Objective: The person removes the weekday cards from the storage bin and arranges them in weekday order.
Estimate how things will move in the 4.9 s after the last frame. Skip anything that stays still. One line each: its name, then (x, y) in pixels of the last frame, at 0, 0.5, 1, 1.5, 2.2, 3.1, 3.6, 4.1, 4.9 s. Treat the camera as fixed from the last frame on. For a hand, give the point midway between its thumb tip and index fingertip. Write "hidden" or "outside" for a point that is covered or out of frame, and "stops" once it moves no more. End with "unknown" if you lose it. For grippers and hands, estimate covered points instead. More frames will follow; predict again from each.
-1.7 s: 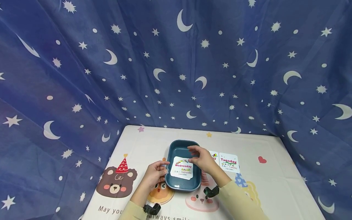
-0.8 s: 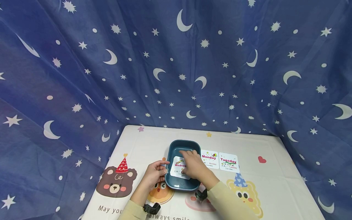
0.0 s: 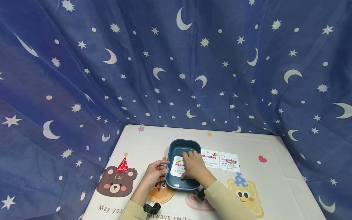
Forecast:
Wednesday card: (181, 167) (181, 167) (181, 167) (182, 167) (182, 167) (183, 166) (188, 165) (196, 164) (207, 165)
right hand: (181, 165) (182, 166) (182, 164) (183, 159) (185, 158) (187, 156) (192, 156) (201, 154) (213, 156)

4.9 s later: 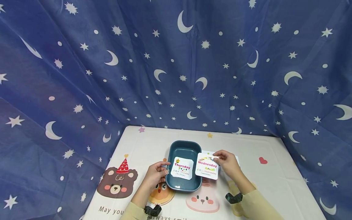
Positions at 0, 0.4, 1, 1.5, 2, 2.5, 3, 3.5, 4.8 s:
Wednesday card: (207, 166) (214, 167) (225, 166) (232, 166) (239, 167) (244, 167) (248, 167) stops
right hand: (213, 157) (220, 159) (230, 157) (238, 158) (243, 158) (248, 158) (252, 158) (254, 158) (254, 159)

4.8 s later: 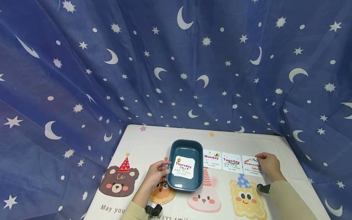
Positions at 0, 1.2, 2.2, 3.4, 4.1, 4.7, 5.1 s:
right hand: (257, 158) (260, 157) (247, 150) (222, 151) (209, 152) (200, 154) (194, 155)

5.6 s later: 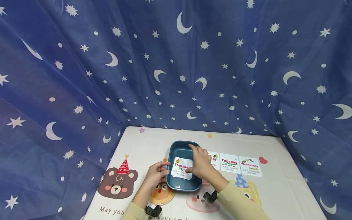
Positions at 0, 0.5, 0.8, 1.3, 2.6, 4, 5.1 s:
Thursday card: (182, 168) (182, 168) (182, 168) (181, 168) (181, 166) (180, 164) (191, 162)
right hand: (186, 158) (181, 158) (179, 161) (179, 165) (182, 160) (181, 155) (194, 153)

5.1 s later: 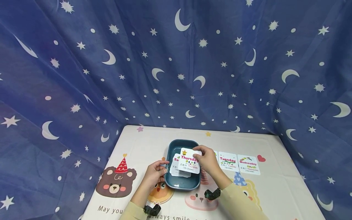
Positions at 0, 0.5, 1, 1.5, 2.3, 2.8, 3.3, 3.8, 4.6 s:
Thursday card: (190, 161) (197, 162) (204, 164) (210, 168) (217, 174) (213, 180) (211, 180) stops
right hand: (193, 152) (200, 154) (208, 156) (215, 159) (220, 165) (215, 171) stops

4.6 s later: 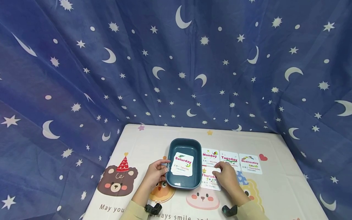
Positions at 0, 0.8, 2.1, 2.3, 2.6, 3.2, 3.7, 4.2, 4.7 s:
right hand: (214, 170) (214, 170) (216, 169) (217, 169) (218, 168) (215, 164) (210, 159) (202, 153) (197, 150)

